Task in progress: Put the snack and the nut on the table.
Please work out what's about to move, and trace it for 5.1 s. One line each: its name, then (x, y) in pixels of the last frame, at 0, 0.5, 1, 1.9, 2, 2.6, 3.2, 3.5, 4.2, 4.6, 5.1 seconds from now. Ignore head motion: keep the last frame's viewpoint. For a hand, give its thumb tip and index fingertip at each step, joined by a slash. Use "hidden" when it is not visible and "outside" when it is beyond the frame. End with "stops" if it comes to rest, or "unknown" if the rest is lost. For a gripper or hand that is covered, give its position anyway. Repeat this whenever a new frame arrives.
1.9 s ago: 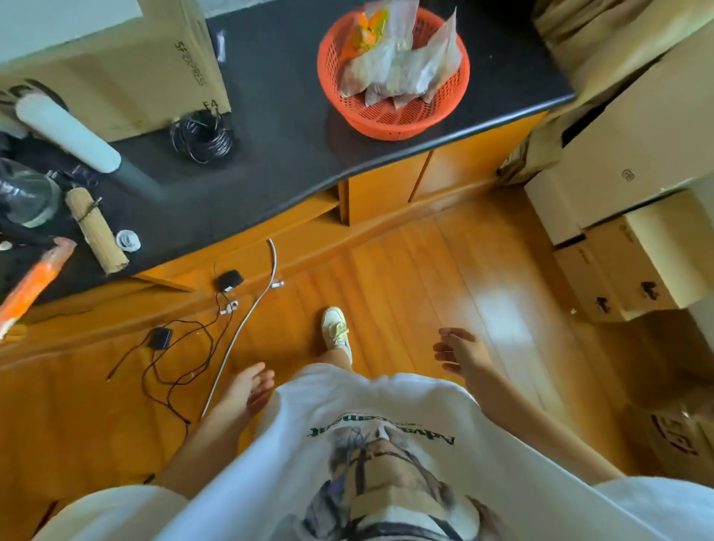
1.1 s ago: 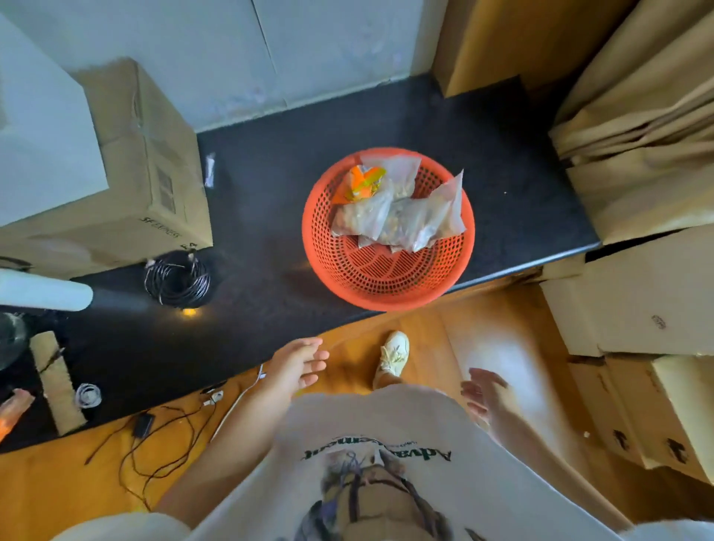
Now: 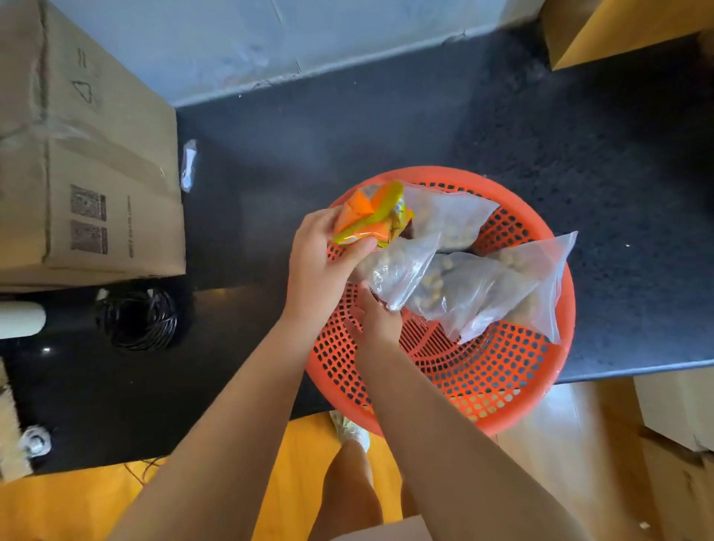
yellow-orange snack packet: (371, 215) (209, 300) (207, 325) (269, 532) outside outside outside outside hidden hidden hidden
clear zip bag of nuts: (395, 268) (398, 269) (400, 270) outside outside outside outside outside outside hidden hidden
left hand: (373, 237)/(361, 210) (177, 317)/(199, 289) (166, 334)/(190, 306) (247, 451)/(262, 500) (297, 524)/outside unknown

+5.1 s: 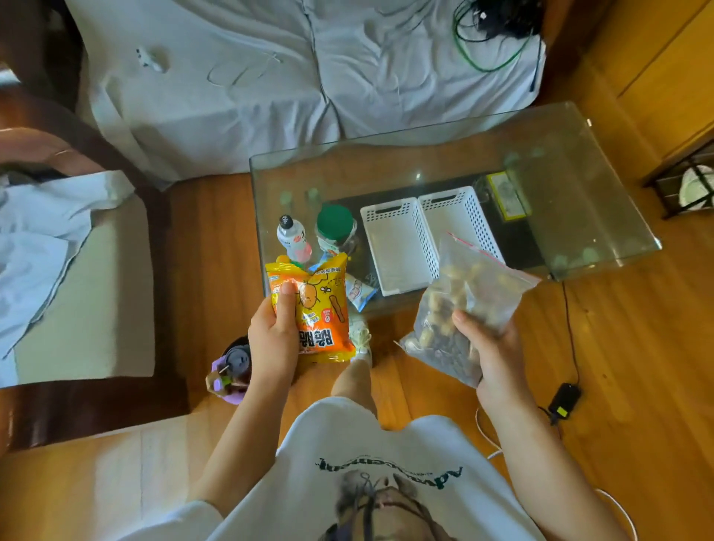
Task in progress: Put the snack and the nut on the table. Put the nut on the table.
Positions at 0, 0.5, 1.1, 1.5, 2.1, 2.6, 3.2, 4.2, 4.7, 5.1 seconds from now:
yellow-orange snack packet: (314, 306) (303, 134) (313, 194) (313, 209) (312, 210) (312, 210) (312, 210) hidden hidden hidden
clear zip bag of nuts: (464, 310) (412, 121) (351, 175) (348, 191) (349, 190) (349, 190) (349, 190) hidden hidden hidden
left hand: (284, 283)/(304, 296) (283, 126)/(297, 141) (304, 185)/(302, 196) (304, 200)/(301, 214) (304, 180)/(292, 189) (283, 231)/(288, 225) outside outside outside outside
right hand: (454, 318)/(463, 288) (402, 128)/(415, 124) (347, 182)/(351, 174) (343, 194)/(348, 188) (359, 177)/(365, 173) (359, 201)/(354, 202) (311, 377)/(309, 383) outside outside outside

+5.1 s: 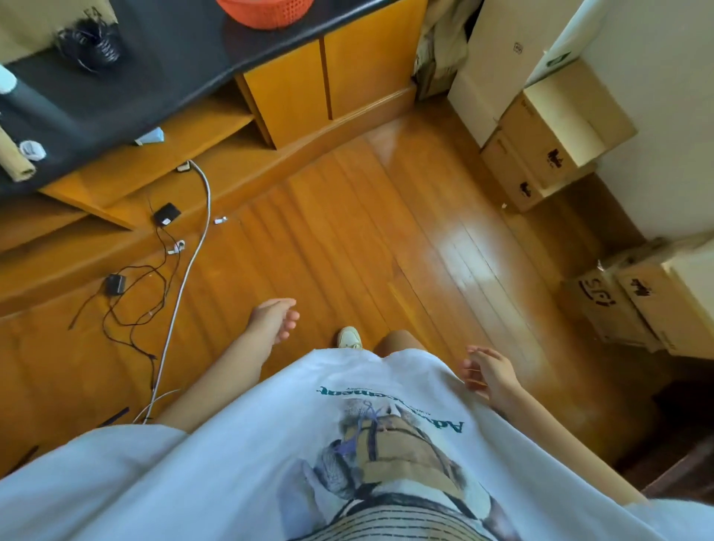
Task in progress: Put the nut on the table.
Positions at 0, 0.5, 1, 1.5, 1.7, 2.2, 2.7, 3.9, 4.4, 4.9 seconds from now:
clear zip bag of nuts: hidden outside outside outside outside outside outside outside outside (373, 281)
clear zip bag of nuts: hidden outside outside outside outside outside outside outside (410, 7) (284, 413)
left hand: (292, 302)/(295, 303) (314, 183)/(320, 183) (265, 173)/(271, 164) (249, 62)/(254, 54) outside outside outside outside outside (343, 282)/(396, 298)
right hand: (470, 358)/(467, 352) (468, 217)/(466, 215) (389, 40)/(385, 43) (393, 26)/(387, 35) outside outside outside outside outside/(423, 38) (280, 388)/(298, 426)

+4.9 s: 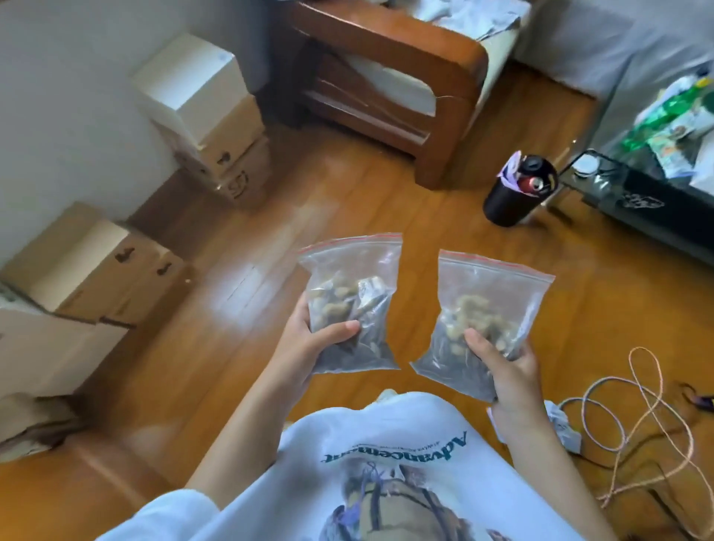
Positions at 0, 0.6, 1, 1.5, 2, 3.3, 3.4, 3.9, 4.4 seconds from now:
clear zip bag of nuts: (350, 305) (630, 188) outside outside outside outside outside outside outside
clear zip bag of nuts: (480, 326) outside outside outside outside outside outside outside outside
left hand: (360, 334)/(346, 293) (579, 238)/(569, 212) outside outside outside outside outside outside outside
right hand: (466, 338)/(480, 313) (705, 287)/(712, 286) outside outside outside outside outside outside outside

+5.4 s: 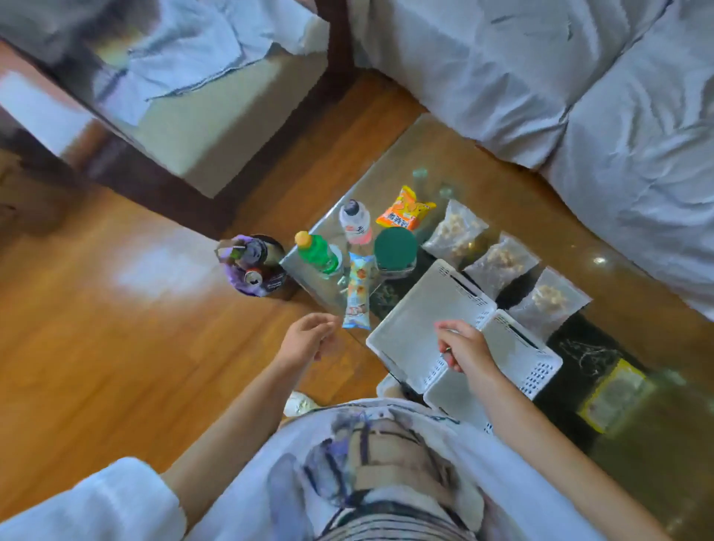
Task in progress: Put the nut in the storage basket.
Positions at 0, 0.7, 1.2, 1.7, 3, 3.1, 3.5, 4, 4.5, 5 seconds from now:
left hand: (332, 326)/(340, 325) outside outside outside outside outside outside outside outside outside
right hand: (438, 333)/(435, 328) (186, 417)/(187, 416) (55, 430)/(72, 422) outside unknown

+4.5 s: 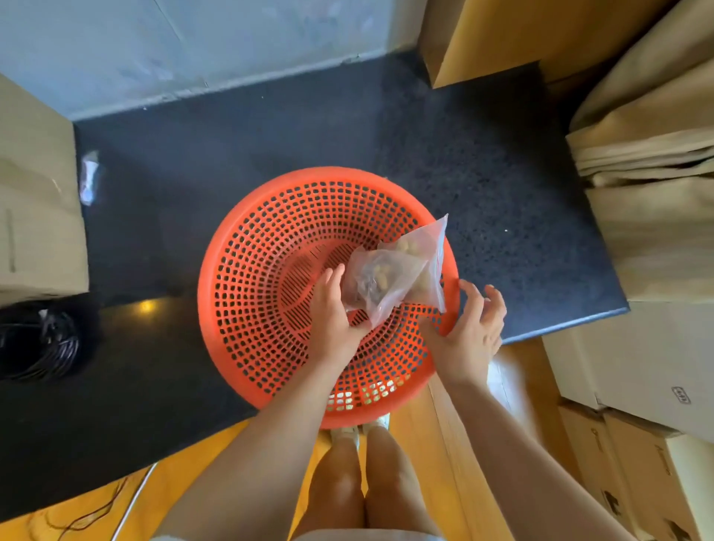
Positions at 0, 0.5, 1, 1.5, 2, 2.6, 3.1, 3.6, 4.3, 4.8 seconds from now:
clear zip bag of nuts: (379, 280) (325, 257) (275, 281) (273, 278) (353, 305) outside hidden hidden hidden hidden
clear zip bag of nuts: (425, 260) (380, 267) (393, 262) (403, 261) (619, 414) outside hidden hidden hidden hidden
left hand: (376, 320)/(338, 269) (319, 272)/(320, 258) (252, 289)/(281, 274) (301, 290)/(300, 264) (377, 355)/(376, 296) outside unknown
right hand: (422, 318)/(460, 282) (407, 292)/(394, 277) (354, 296)/(400, 270) (365, 295)/(399, 277) (575, 481)/(624, 425) outside unknown

